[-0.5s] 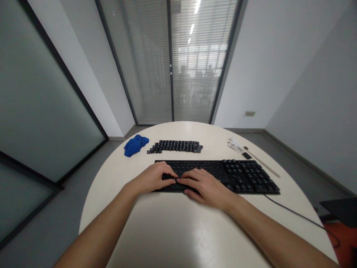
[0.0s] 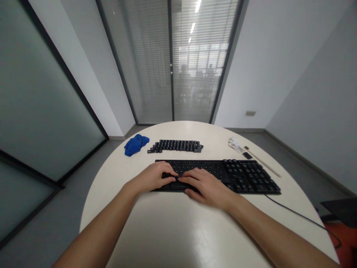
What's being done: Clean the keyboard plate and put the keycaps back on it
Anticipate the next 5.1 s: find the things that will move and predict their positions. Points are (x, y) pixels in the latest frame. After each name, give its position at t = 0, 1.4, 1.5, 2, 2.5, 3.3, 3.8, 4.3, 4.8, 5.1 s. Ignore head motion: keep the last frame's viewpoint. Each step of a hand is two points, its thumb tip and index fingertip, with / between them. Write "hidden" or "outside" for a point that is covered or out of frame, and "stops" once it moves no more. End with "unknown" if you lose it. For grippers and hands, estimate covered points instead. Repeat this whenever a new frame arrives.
small black keycap: (157, 150) (157, 150) (157, 150) (157, 150) (157, 150) (160, 152) (163, 154) (167, 154) (185, 173) (184, 174)
left hand: (175, 180)/(179, 177) (176, 181)/(179, 179) (176, 181)/(180, 180) (175, 176)/(177, 166) (174, 176)/(175, 159) (164, 157)/(165, 156) (163, 157)/(165, 159) (166, 157)/(170, 160) (183, 175)/(188, 179) (184, 178)/(184, 171)
right hand: (187, 191)/(178, 181) (187, 191)/(176, 182) (187, 191)/(176, 182) (187, 190)/(176, 182) (186, 189)/(176, 182) (186, 190)/(176, 183) (187, 193)/(177, 187) (187, 193)/(177, 184) (189, 177)/(185, 172) (188, 178)/(185, 174)

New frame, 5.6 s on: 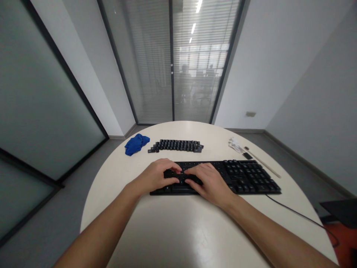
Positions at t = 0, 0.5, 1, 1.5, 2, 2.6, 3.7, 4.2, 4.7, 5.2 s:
small black keycap: (181, 176) (175, 175) (174, 177) stops
left hand: (179, 179)/(180, 172) (173, 176)/(177, 173) (172, 177)/(176, 174) (172, 179)/(175, 176) (172, 179)/(175, 178) (173, 176)/(174, 179) (170, 174)/(172, 163) (156, 155)/(160, 147) (154, 156)/(161, 149) (158, 155)/(161, 155)
right hand: (187, 181)/(186, 175) (184, 191)/(180, 184) (183, 188)/(181, 182) (183, 187)/(181, 181) (182, 187)/(178, 180) (183, 188)/(173, 180) (183, 188)/(172, 180) (183, 188)/(172, 181) stops

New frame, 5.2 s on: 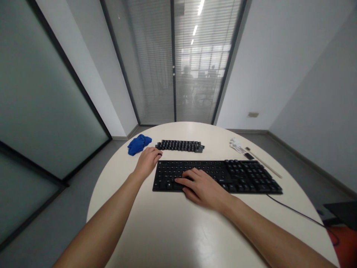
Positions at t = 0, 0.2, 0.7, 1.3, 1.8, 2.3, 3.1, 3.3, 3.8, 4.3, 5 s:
small black keycap: (160, 154) (165, 156) (184, 171) (185, 171) (181, 172) (170, 168) (171, 175) stops
left hand: (160, 156)/(163, 155) (165, 156)/(167, 155) (184, 172)/(184, 170) (184, 173)/(187, 167) (179, 173)/(180, 171) (170, 171)/(172, 169) (170, 176)/(169, 176) (171, 176)/(168, 177) (171, 178)/(168, 178) (171, 176)/(169, 179) (170, 173)/(171, 166)
right hand: (184, 189)/(175, 182) (184, 188)/(178, 177) (186, 176)/(184, 170) (189, 173)/(188, 168) (184, 181)/(183, 173) (181, 188)/(181, 180) (182, 187)/(181, 179) (181, 186)/(178, 177) (178, 188)/(169, 178) stops

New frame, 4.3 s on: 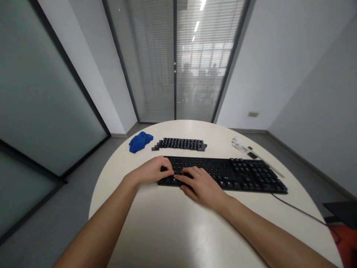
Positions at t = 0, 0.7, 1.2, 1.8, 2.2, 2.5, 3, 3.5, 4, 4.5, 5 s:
wide black keycap: (154, 149) (154, 149) (154, 149) (154, 149) (154, 149) (154, 149) (159, 153) (165, 162) (167, 170) stops
left hand: (175, 173)/(173, 177) (173, 171)/(174, 164) (173, 171)/(174, 163) (172, 172)/(174, 161) (155, 151)/(156, 145) (155, 153)/(156, 146) (159, 155)/(159, 152) (168, 165)/(170, 164) (168, 172)/(169, 172) (166, 173)/(165, 173) (165, 174)/(165, 175)

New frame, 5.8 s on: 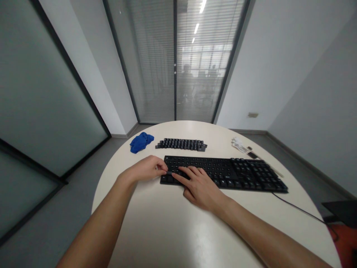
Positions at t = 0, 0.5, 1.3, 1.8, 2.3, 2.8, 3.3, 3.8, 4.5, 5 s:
medium-width black keycap: (157, 147) (157, 147) (157, 147) (157, 147) (157, 147) (157, 146) (155, 153) (164, 160) (166, 164) (165, 165)
left hand: (166, 173)/(167, 174) (165, 174)/(166, 175) (166, 171)/(165, 161) (165, 173)/(167, 161) (165, 156)/(165, 155) (157, 154)/(158, 143) (156, 154)/(158, 152) (165, 163)/(169, 161) (166, 167)/(167, 165) (166, 167)/(168, 165)

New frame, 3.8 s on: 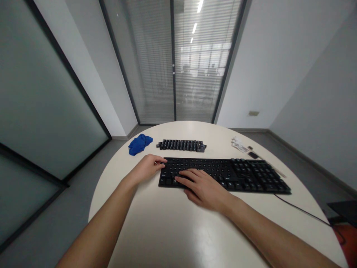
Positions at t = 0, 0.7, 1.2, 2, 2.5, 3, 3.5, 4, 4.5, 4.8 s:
medium-width black keycap: (162, 162) (164, 166) (164, 167) (165, 170) stops
left hand: (164, 165)/(168, 162) (165, 169)/(166, 167) (165, 169)/(167, 167) (166, 172)/(167, 171) (168, 168)/(167, 167) unknown

